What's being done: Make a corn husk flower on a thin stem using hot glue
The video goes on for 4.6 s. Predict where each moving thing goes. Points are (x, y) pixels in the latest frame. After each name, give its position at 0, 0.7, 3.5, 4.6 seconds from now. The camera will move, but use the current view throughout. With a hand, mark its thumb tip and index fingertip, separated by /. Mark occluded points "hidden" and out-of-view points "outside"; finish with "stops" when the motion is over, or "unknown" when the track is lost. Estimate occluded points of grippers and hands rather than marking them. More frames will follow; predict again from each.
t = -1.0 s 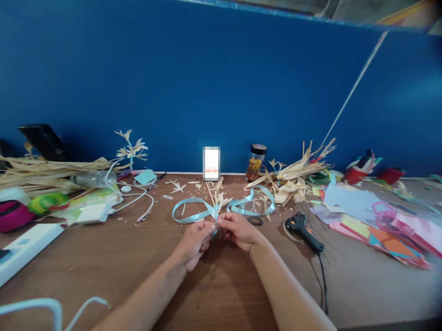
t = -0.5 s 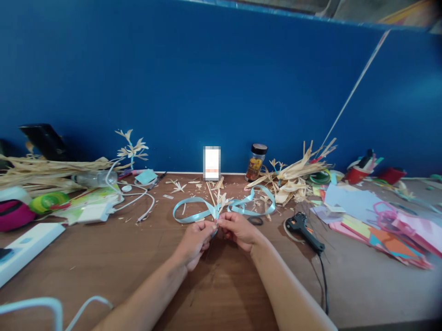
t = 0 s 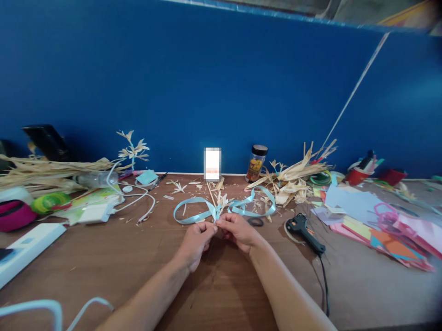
corn husk flower on thin stem: (217, 211) (217, 211) (185, 200) (202, 203)
light blue ribbon: (198, 215) (199, 215) (179, 201) (197, 203)
small corn husk blossom: hidden hidden (203, 191) (217, 204)
left hand: (218, 226)/(215, 234) (218, 226)/(216, 232) (192, 212)/(196, 213) (205, 216)/(206, 219)
right hand: (217, 221)/(221, 226) (219, 219)/(219, 224) (200, 201)/(203, 203) (219, 214)/(218, 214)

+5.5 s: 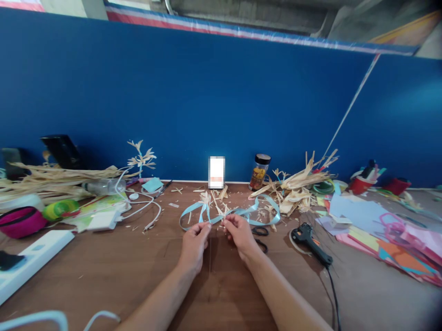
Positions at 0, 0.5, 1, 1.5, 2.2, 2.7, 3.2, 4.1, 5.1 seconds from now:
corn husk flower on thin stem: (208, 211) (211, 213) (214, 213) stops
small corn husk blossom: (224, 213) (216, 218) (214, 219) (216, 218) (220, 213) (218, 218) stops
left hand: (212, 224)/(211, 227) (214, 226)/(214, 229) (215, 228)/(215, 232) (216, 229)/(217, 233) (215, 227)/(216, 230) (215, 229)/(217, 228) (217, 231)/(218, 235) stops
right hand: (224, 221)/(224, 221) (216, 229)/(217, 227) (218, 227)/(216, 229) (218, 226)/(219, 227) (222, 222)/(222, 219) (219, 228)/(216, 227) (218, 226)/(219, 229) (218, 227)/(222, 220) (216, 227)/(220, 223)

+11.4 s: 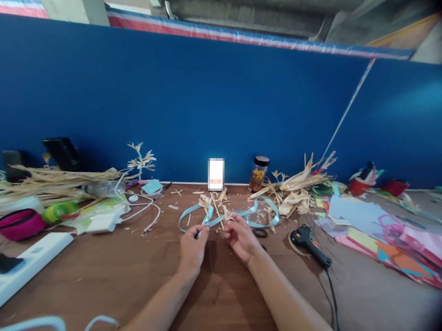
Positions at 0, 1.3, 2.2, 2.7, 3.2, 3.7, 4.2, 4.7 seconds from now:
corn husk flower on thin stem: (207, 213) (223, 219) (228, 224) (230, 224) (229, 225) (223, 219) (223, 219) (216, 215)
left hand: (209, 227)/(209, 231) (221, 234)/(221, 238) (223, 239)/(226, 242) (225, 242)/(228, 245) (224, 240)/(225, 243) (220, 235)/(220, 240) (222, 236)/(222, 241) (213, 230)/(214, 231)
right hand: (228, 222)/(230, 217) (227, 218)/(225, 219) (229, 220)/(224, 222) (226, 226)/(224, 223) (226, 224)/(225, 223) (226, 220)/(226, 217) (226, 220)/(226, 220) (223, 222)/(222, 224)

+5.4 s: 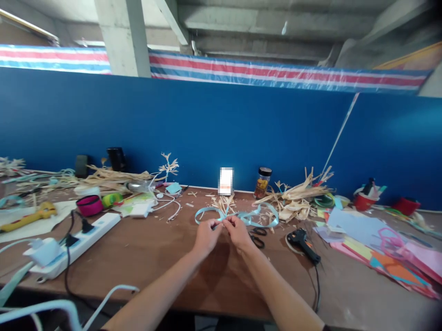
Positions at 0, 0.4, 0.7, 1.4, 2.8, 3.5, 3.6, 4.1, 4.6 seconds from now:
corn husk flower on thin stem: (224, 211) (242, 216) (256, 223) (242, 214) (240, 219) (247, 223) stops
light blue ribbon: (211, 213) (221, 225) (216, 217) (222, 226) (213, 211) (216, 211) (216, 212) (216, 211) (220, 211)
left hand: (223, 224)/(225, 227) (211, 233)/(214, 234) (185, 215)/(191, 212) (224, 211)/(226, 207) (242, 226)/(242, 231) (247, 229)/(244, 237) (247, 229)/(241, 238) (246, 231)/(244, 241) (247, 234)/(248, 243)
right hand: (224, 220)/(225, 223) (240, 224)/(240, 230) (256, 227)/(255, 234) (245, 221)/(243, 225) (242, 227)/(235, 227) (247, 227)/(245, 232) (246, 228)/(246, 233) (247, 227)/(247, 233) (252, 226)/(249, 230)

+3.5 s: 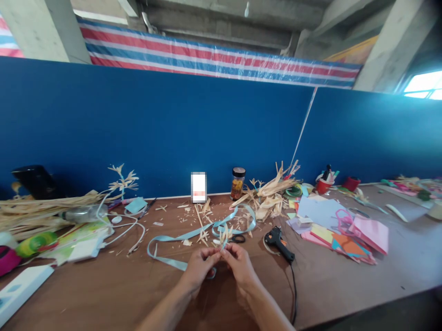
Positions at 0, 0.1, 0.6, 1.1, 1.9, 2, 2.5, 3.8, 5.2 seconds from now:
corn husk flower on thin stem: (222, 243) (222, 243) (222, 244) (222, 247) (234, 254) (234, 254) (223, 248) (221, 247) (209, 235)
light blue ribbon: (185, 237) (185, 237) (185, 236) (190, 236) (189, 237) (189, 237) (190, 236) (195, 235) (189, 236)
left hand: (222, 252)/(221, 258) (222, 252)/(217, 261) (221, 254)/(220, 265) (223, 258)/(225, 266) (216, 258)/(218, 256) (216, 258)/(218, 257) (222, 258)/(220, 270) (222, 260)/(222, 269) (207, 248)/(205, 253)
right hand: (222, 250)/(222, 252) (222, 250)/(222, 253) (222, 249)/(223, 254) (227, 246)/(225, 251) (224, 254)/(228, 255) (224, 255)/(227, 255) (227, 252)/(226, 250) (228, 249)/(228, 253) (213, 238)/(214, 239)

